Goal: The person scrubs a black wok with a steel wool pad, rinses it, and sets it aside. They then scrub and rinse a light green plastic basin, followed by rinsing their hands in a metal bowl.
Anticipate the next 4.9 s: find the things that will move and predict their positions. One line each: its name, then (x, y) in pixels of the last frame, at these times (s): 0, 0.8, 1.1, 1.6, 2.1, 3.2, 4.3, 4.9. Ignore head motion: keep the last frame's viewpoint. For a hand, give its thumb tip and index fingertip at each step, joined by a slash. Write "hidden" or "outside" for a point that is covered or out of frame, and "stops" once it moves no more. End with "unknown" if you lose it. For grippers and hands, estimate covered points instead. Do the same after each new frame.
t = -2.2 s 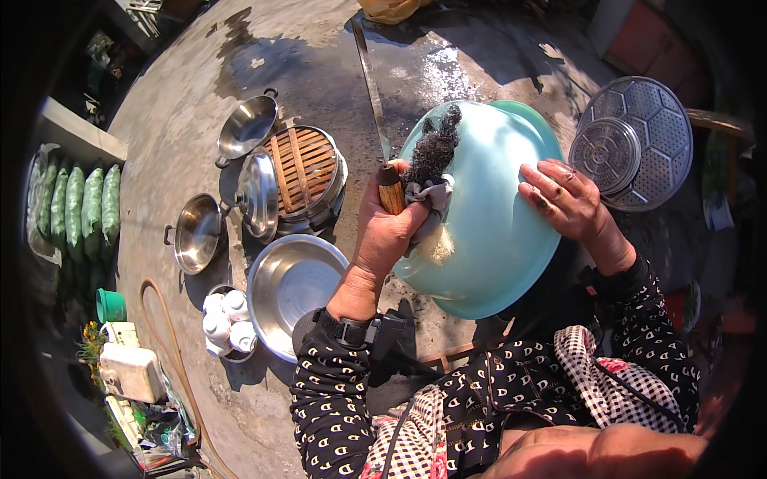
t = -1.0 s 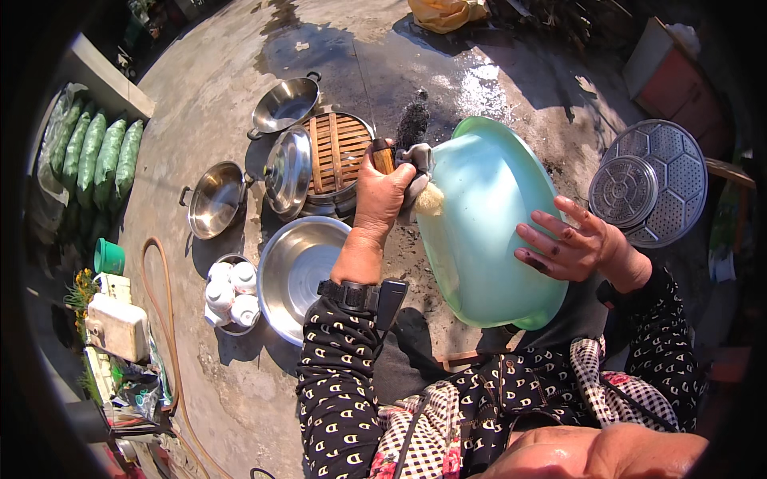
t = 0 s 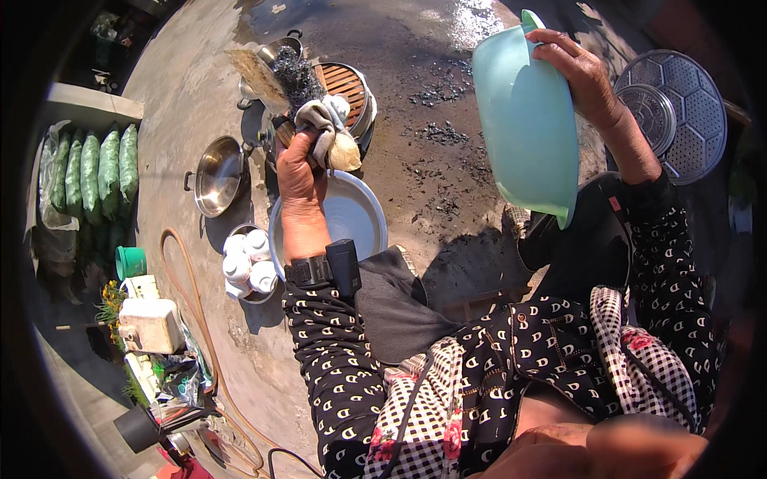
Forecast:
light green plastic basin: (525, 122) (468, 144) (480, 115) (487, 131) (506, 159) (492, 101) (464, 84) (495, 81)
bunch of cleaver, steel wool and cleaning cloths: (307, 105) (340, 92) (361, 96) (387, 103) (426, 117) (417, 104) (350, 78) (392, 31)
left hand: (311, 129)/(310, 113) (344, 129)/(347, 98) (373, 133)/(360, 92) (391, 140)/(388, 98) (422, 157)/(430, 111) (426, 123)/(432, 102) (352, 109)/(377, 80) (405, 58)/(436, 50)
right hand: (541, 72)/(538, 54) (485, 97)/(463, 88) (478, 68)/(459, 62) (463, 59)/(443, 63) (450, 74)/(432, 75) (459, 189)/(459, 113) (417, 150)/(416, 62) (467, 115)/(476, 56)

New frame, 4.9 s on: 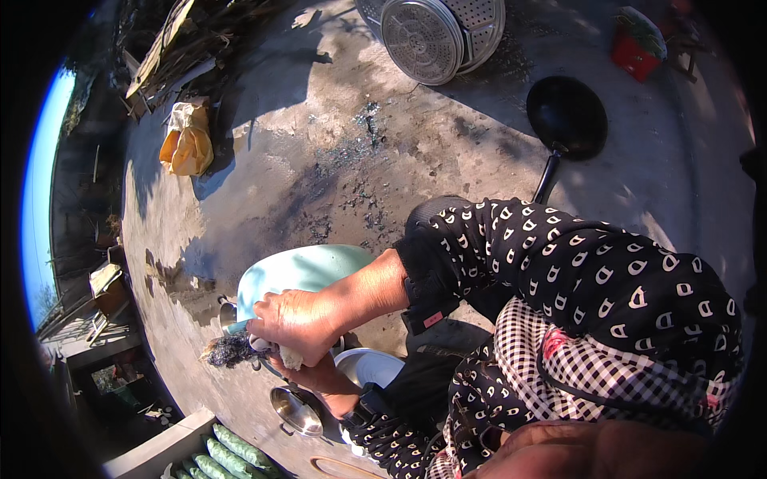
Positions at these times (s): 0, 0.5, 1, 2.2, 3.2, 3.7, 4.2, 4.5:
light green plastic basin: (300, 275) (273, 249) (340, 294) (314, 329) (318, 337) (321, 341) (307, 331) (311, 314)
bunch of cleaver, steel wool and cleaning cloths: (246, 350) (247, 290) (252, 267) (460, 125) (471, 152) stops
small white and blue rag: hidden hidden hidden hidden hidden (500, 143) (463, 112) (300, 195)
left hand: (263, 352)/(265, 317) (249, 325)/(265, 272) (270, 293)/(269, 268) (278, 386)/(279, 368) unknown
right hand: (304, 352)/(269, 328) (276, 319)/(258, 275) (257, 279)/(254, 274) (471, 143)/(466, 109) (494, 139)/(499, 142) (502, 142)/(504, 138) (465, 99)/(456, 102) (293, 175)/(294, 183)

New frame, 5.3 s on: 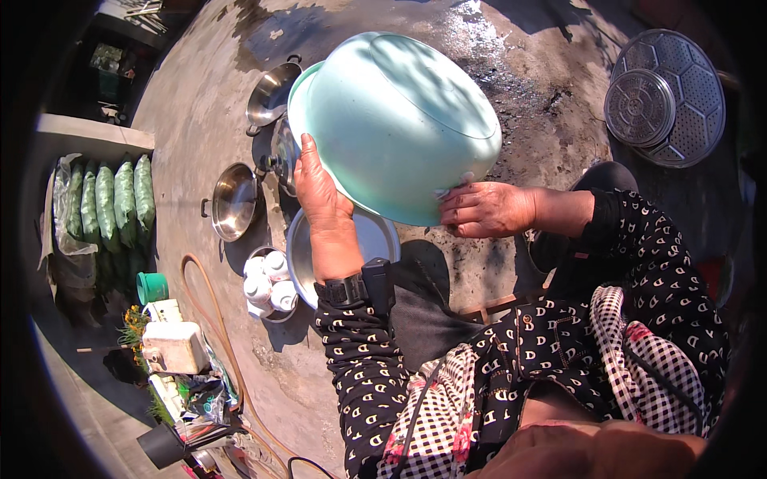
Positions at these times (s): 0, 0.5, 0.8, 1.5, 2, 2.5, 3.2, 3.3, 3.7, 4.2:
light green plastic basin: (393, 125) (408, 164) (388, 139) (373, 132) (281, 150) (276, 276) (277, 291) (279, 287) (283, 298) (282, 298)
small white and blue rag: (455, 188) (373, 87) (433, 189) (447, 128) (414, 131) (362, 234) (320, 263) (289, 307) (296, 228) (381, 240)
left hand: (304, 135)/(319, 126) (321, 126)/(353, 128) (296, 140)/(325, 131) (301, 146)/(314, 139) (212, 206)/(224, 189) (239, 325)/(246, 317) (261, 355)/(267, 341) (265, 354)/(273, 338) (271, 365)/(278, 349) (266, 367)/(275, 353)
right hand: (459, 228)/(451, 225) (354, 131)/(342, 122) (446, 229)/(432, 226) (452, 131)/(445, 121) (419, 126)/(416, 121) (372, 233)/(366, 230) (333, 275)/(325, 264) (306, 315)/(292, 305) (302, 234)/(305, 228) (392, 253)/(385, 252)

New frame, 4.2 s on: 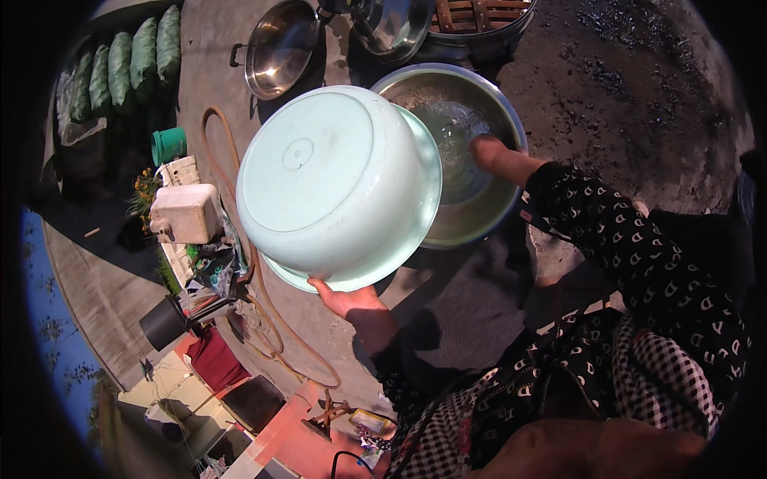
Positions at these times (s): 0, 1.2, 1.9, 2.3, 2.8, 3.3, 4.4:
small white and blue rag: (472, 134) (453, 125) (369, 220) (386, 96) (470, 150) (330, 202) (388, 196)
left hand: (307, 279)/(317, 256) (308, 289)/(321, 264) (304, 280)/(317, 253) (310, 290)/(318, 266) (307, 290)/(314, 264) (308, 285)/(311, 262) (294, 286)/(310, 241)
right hand: (481, 154)/(472, 149) (457, 136)/(459, 132) (389, 262)/(376, 257) (390, 125)/(379, 112) (470, 152)/(466, 145) (365, 249)/(328, 243) (420, 239)/(405, 239)

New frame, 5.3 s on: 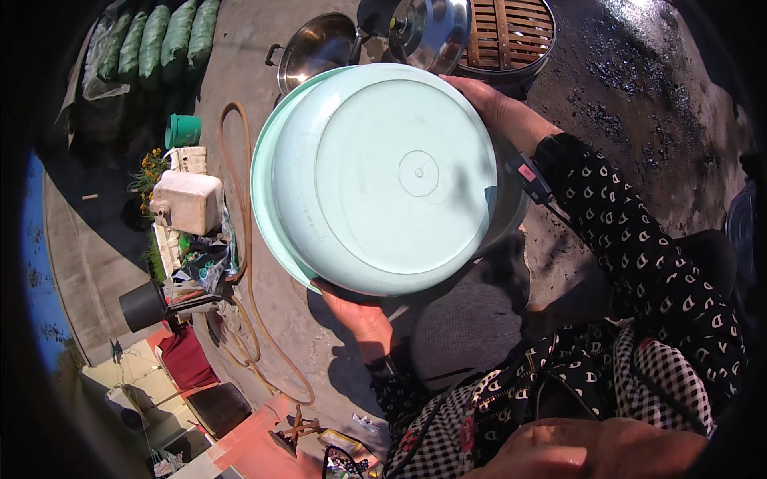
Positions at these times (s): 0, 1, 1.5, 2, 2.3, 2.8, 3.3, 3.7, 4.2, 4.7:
light green plastic basin: (375, 180) (337, 184) (336, 188) (342, 177) (346, 186) (341, 187) (352, 166) (353, 180) (334, 176) (332, 180)
small white and blue rag: hidden (478, 190) (388, 216) (290, 169) (368, 87) (476, 173) (321, 217) (308, 83) (437, 156) (422, 205)
left hand: (314, 280)/(327, 257) (300, 271)/(309, 245) (306, 272)/(318, 242) (319, 264)/(322, 242) (318, 280)/(322, 255) (312, 275)/(317, 254) (330, 253)/(336, 237) (311, 279)/(312, 256) (305, 271)/(312, 243) (302, 265)/(308, 238)
right hand: (437, 77)/(423, 90) (485, 193)/(476, 186) (413, 230)/(394, 225) (318, 215)/(298, 195) (376, 105)/(374, 89) (479, 175)/(476, 170) (363, 253)/(335, 245) (321, 95)/(322, 80) (429, 146)/(421, 151) (428, 202)/(424, 201)

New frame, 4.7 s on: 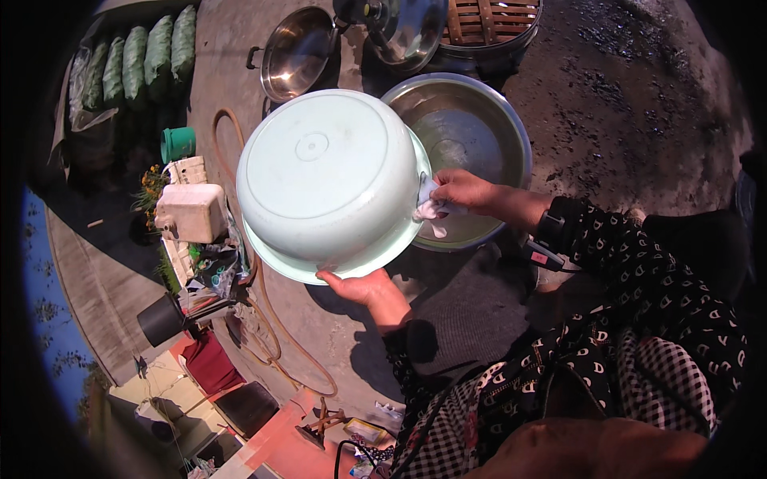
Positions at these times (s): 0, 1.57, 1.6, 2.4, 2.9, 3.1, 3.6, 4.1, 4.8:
light green plastic basin: (333, 186) (328, 185) (328, 184) (337, 52) outside outside hidden (154, 260) (250, 382)
small white and blue rag: (429, 204) (454, 140) (453, 140) (420, 148) stops
left hand: (313, 276)/(316, 247) (304, 280)/(309, 251) (303, 280)/(308, 252) (243, 208)/(251, 169) (284, 109)/(435, 44) (309, 86)/(389, 60) (424, 115)/(404, 92) (276, 252)/(258, 212) (318, 424)/(308, 417)
right hand: (435, 197)/(430, 196) (468, 169)/(455, 135) (465, 169)/(453, 132) (482, 43)/outside unknown

